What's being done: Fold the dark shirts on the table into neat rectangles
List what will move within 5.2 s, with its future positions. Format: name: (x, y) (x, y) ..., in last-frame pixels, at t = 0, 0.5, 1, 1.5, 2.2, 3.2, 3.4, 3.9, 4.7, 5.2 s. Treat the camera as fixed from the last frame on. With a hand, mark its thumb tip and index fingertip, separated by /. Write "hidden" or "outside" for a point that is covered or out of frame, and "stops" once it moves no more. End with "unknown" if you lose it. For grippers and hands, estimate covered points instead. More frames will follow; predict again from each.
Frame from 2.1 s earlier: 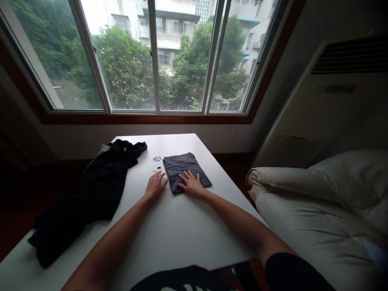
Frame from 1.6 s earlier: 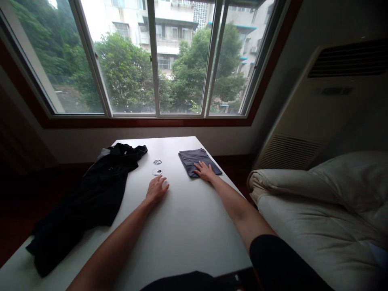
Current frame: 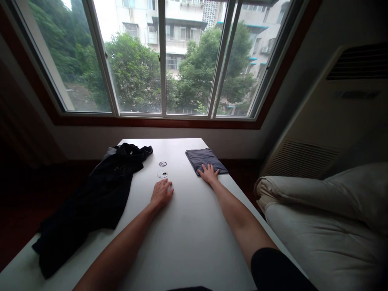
black polo shirt: (96, 202) (96, 202) (93, 200) (94, 197) (162, 222) (160, 216) (159, 217) (154, 217) stops
pile of navy and gray clothes: hidden hidden hidden hidden (101, 182) (106, 177) (107, 177) (109, 168) (100, 171) (101, 171)
left hand: (172, 190)/(172, 184) (172, 190)/(172, 185) (142, 168)/(139, 162) (151, 171)/(150, 170) (174, 175)/(178, 175) (139, 169)/(135, 160) (136, 170)/(130, 160) (134, 164)/(135, 161) (117, 162)/(108, 160) (125, 169)/(119, 162)
right hand: (199, 170)/(203, 165) (199, 171)/(203, 166) (201, 174)/(202, 171) (200, 174)/(199, 172) (185, 186)/(188, 179) (194, 172)/(197, 177) (192, 176)/(196, 176) (192, 176)/(194, 173) (191, 176)/(194, 173) (190, 177)/(196, 177)

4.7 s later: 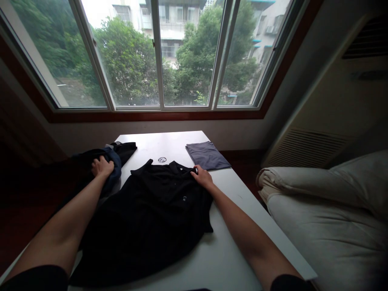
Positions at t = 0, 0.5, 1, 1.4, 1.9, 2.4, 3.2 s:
pile of navy and gray clothes: (94, 171) (96, 171) (96, 172) (95, 173) (91, 175) (86, 179) (84, 180)
left hand: (112, 160)/(103, 158) (122, 167)/(115, 160) (119, 161)/(111, 155) (121, 179)/(110, 166) (109, 179)/(116, 166) (114, 184)/(110, 166) (131, 179)/(133, 163)
right hand: (192, 172)/(194, 168) (191, 173)/(197, 172) (190, 172)/(192, 168) (190, 171)/(192, 168) (189, 171)/(191, 168) (189, 172)/(191, 168) (186, 169)/(185, 168)

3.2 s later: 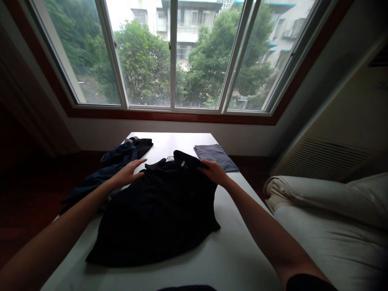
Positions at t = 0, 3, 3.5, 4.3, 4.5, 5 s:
black polo shirt: (162, 209) hidden hidden (170, 213) stops

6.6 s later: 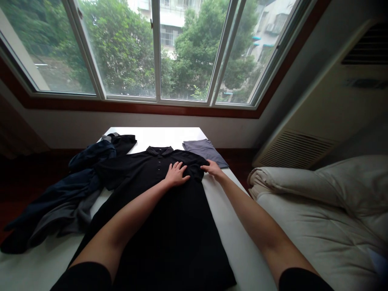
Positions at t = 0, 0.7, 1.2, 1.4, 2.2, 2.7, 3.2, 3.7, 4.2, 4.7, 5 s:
black polo shirt: (162, 212) (164, 211) (164, 211) (164, 210) (160, 213) (160, 213) (152, 218) (152, 218) (156, 215) (154, 208) (154, 208)
left hand: (190, 176)/(187, 166) (174, 163)/(178, 162) (175, 169)/(176, 164) (173, 169)/(173, 164) (155, 170)/(153, 163) (136, 170)/(133, 163) (109, 166)/(102, 159) (125, 155)/(123, 154) (145, 168)/(140, 162) (142, 163)/(137, 158) (142, 159)/(137, 155)
right hand: (201, 166)/(204, 164) (187, 157)/(184, 161) (184, 167)/(184, 161) (180, 170)/(181, 162) (179, 164)/(182, 158) (174, 164)/(176, 158) (176, 163)/(177, 159) (177, 163)/(178, 159) (171, 164)/(173, 159) (172, 161)/(177, 154) (172, 158)/(177, 152)

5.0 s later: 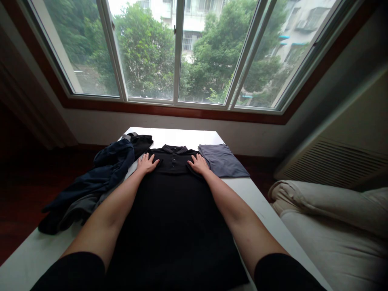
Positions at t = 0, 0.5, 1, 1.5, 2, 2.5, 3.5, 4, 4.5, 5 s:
black polo shirt: (172, 210) (172, 210) (172, 210) (172, 210) (172, 210) (172, 210) (168, 229) stops
left hand: (158, 160)/(153, 155) (161, 167)/(158, 162) (169, 189)/(168, 177) (196, 286)/(210, 252) outside outside (169, 222)/(174, 205) (153, 198)/(153, 185) (160, 238)/(168, 221) outside
right hand: (188, 161)/(193, 156) (184, 169)/(189, 161) (184, 168)/(188, 161) (195, 169)/(194, 164) (205, 209)/(200, 195) outside/(233, 284) outside/(245, 290) outside outside outside

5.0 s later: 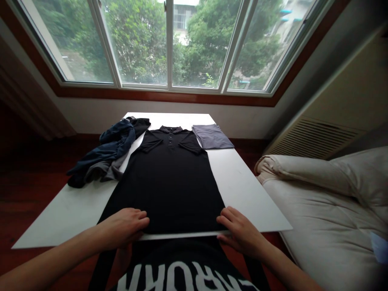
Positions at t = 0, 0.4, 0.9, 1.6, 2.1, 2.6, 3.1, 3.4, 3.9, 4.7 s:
left hand: (140, 230)/(142, 231) (138, 211)/(136, 215) (113, 176)/(111, 158) (138, 159)/(134, 154) (132, 158)/(131, 150) (138, 157)/(139, 151) (143, 165)/(140, 157) (138, 171)/(139, 162) (130, 174)/(133, 166) (225, 210)/(227, 207)
right hand: (219, 234)/(219, 225) (222, 225)/(224, 226) (221, 216)/(219, 218) (222, 217)/(219, 219) (221, 216)/(219, 218) (221, 215)/(219, 218) (208, 209)/(203, 194) (204, 184)/(200, 173) (204, 164)/(201, 163) (191, 135)/(189, 133)

